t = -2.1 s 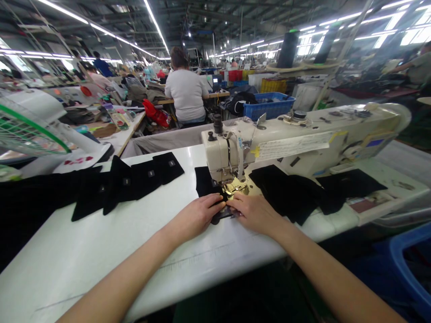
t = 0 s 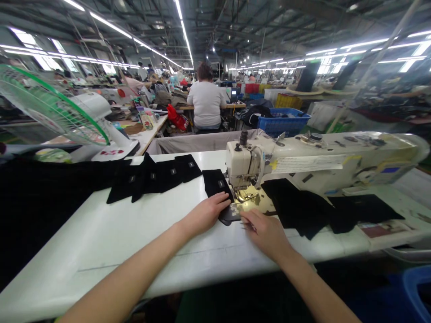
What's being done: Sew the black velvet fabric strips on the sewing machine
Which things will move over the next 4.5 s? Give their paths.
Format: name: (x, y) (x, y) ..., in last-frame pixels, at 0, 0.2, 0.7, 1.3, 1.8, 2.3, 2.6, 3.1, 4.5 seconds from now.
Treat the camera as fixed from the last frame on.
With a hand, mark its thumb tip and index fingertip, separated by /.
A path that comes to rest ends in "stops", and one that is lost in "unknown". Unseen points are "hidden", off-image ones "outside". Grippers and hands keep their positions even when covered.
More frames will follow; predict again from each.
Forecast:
black velvet strip with label: (217, 186) (216, 198) (222, 207) (166, 230) (167, 246) (189, 268) (195, 267) (196, 261) (199, 250)
small thread snips: (248, 224) (241, 233) (240, 245) (300, 218) (235, 253) (233, 230) (244, 230) (246, 229) (244, 239)
left hand: (220, 209)/(233, 203) (218, 231)/(232, 222) (222, 198)/(223, 189) (176, 234)/(180, 209) (183, 210)/(181, 200) (197, 208)/(195, 210) (198, 207)/(192, 212) (196, 201)/(192, 210) (197, 191)/(193, 202)
right hand: (249, 221)/(240, 218) (243, 228)/(232, 219) (239, 239)/(231, 236) (298, 217)/(302, 213) (231, 250)/(225, 251) (220, 236)/(220, 239) (231, 244)/(226, 236) (233, 242)/(229, 234) (236, 244)/(231, 246)

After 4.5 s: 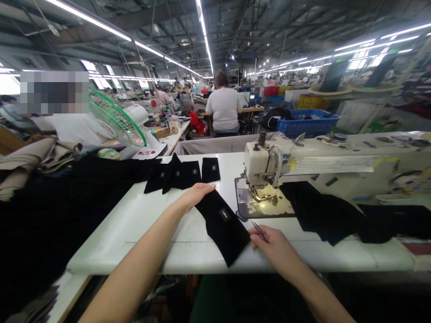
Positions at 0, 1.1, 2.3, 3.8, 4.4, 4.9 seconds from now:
black velvet strip with label: (223, 224) (184, 207) stops
black velvet strip with label: (331, 218) (377, 203) (279, 223) (247, 234) (248, 234) (249, 228)
small thread snips: (261, 233) (413, 215) (353, 244) (288, 260) (288, 269) (280, 267)
left hand: (218, 185)/(214, 195) (221, 213)/(222, 215) (276, 208)/(274, 207) (257, 193)/(252, 196) (254, 197)/(252, 196) (252, 198)/(254, 199)
right hand: (253, 236)/(248, 238) (406, 205)/(401, 198) (326, 230)/(323, 243) (268, 256)/(268, 258) (271, 258)/(268, 257) (279, 256)/(267, 252)

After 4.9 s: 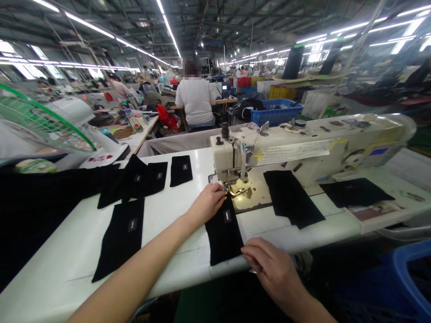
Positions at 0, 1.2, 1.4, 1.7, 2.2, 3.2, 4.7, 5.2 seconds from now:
black velvet strip with label: (224, 230) (224, 227) (225, 226) (222, 218) (220, 206) (213, 181) (206, 176) (203, 204)
small thread snips: (254, 267) (249, 257) (248, 260) (251, 271) (244, 247) (232, 210) (265, 216) (299, 212)
left hand: (225, 198)/(227, 198) (223, 196)/(227, 194) (221, 210)/(230, 205) (231, 268)/(242, 255) (231, 250)/(239, 238) (223, 207)/(229, 203) (221, 198)/(226, 193) (213, 217)/(208, 196)
right hand: (253, 256)/(241, 255) (256, 256)/(241, 254) (259, 261)/(240, 251) (263, 268)/(241, 250) (254, 247)/(237, 236) (237, 210)/(231, 207) (260, 214)/(254, 209) (305, 200)/(308, 206)

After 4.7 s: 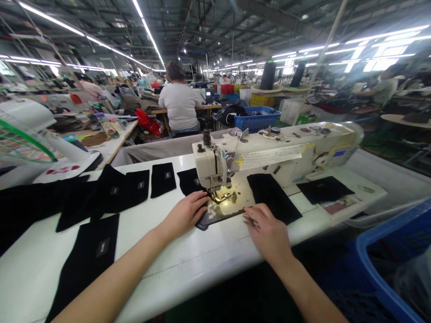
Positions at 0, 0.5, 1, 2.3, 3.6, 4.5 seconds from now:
black velvet strip with label: (191, 184) (190, 214) (123, 244) stops
black velvet strip with label: (273, 196) (272, 197) (295, 192) (214, 253) (211, 239) (212, 236)
small thread snips: (251, 221) (282, 213) (323, 204) (253, 271) (239, 276) (237, 275)
left hand: (208, 206)/(213, 200) (200, 226)/(194, 205) (150, 246)/(148, 233) (211, 203)/(211, 207) (211, 206)/(215, 203) (209, 209)/(215, 204)
right hand: (247, 219)/(241, 215) (287, 201)/(290, 206) (311, 197)/(307, 195) (239, 270)/(232, 258) (239, 261)/(227, 258) (241, 264)/(228, 259)

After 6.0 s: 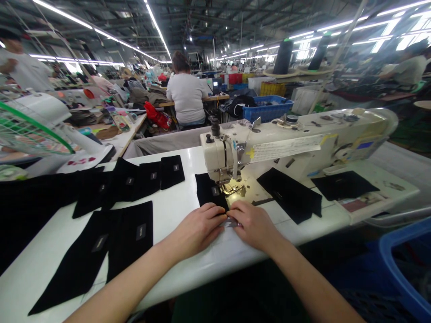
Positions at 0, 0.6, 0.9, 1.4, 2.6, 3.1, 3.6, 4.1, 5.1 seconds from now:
black velvet strip with label: (211, 193) (206, 183) (203, 177) (201, 173) (168, 206) (164, 211) stops
black velvet strip with label: (290, 194) (290, 194) (290, 194) (290, 194) (267, 226) (219, 231) (217, 257) (220, 238) (219, 232)
small thread snips: (233, 223) (230, 214) (235, 220) (245, 220) (302, 234) (286, 226) (253, 267) (253, 262) (250, 264)
left hand: (224, 228)/(230, 222) (220, 210)/(225, 207) (218, 203)/(223, 198) (217, 198)/(223, 194) (180, 234)/(180, 217) (220, 233)/(223, 223) (214, 212)/(213, 206) (220, 197)/(219, 199) (218, 195)/(221, 196)
right hand: (234, 220)/(228, 218) (235, 213)/(226, 207) (240, 218)/(229, 212) (252, 217)/(239, 211) (286, 229)/(279, 230) (255, 229)/(253, 209) (236, 267)/(234, 273) (239, 259)/(238, 259) (252, 256)/(236, 252)

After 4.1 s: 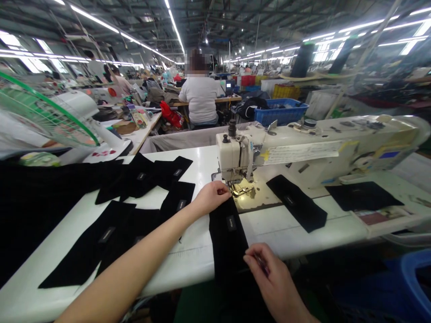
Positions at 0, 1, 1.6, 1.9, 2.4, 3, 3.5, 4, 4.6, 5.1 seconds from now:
black velvet strip with label: (228, 235) (228, 229) (228, 226) (227, 226) (227, 215) (224, 202) (222, 190) (219, 181) (215, 171) (215, 169)
small thread snips: (261, 262) (257, 264) (252, 260) (251, 266) (255, 271) (248, 244) (243, 223) (238, 211) (242, 214) (256, 218)
left hand: (230, 196)/(229, 198) (228, 193)/(230, 195) (228, 193)/(230, 194) (226, 197)/(230, 196) (237, 259)/(246, 253) (236, 243)/(243, 237) (232, 225)/(239, 218) (230, 211)/(235, 207) (227, 197)/(231, 194) (227, 194)/(231, 192)
right hand: (247, 257)/(245, 258) (260, 256)/(244, 250) (263, 259)/(243, 249) (264, 262)/(242, 248) (263, 263)/(243, 251) (253, 242)/(241, 235) (246, 222)/(237, 218) (240, 208)/(235, 205) (245, 212)/(238, 207) (260, 216)/(250, 210)

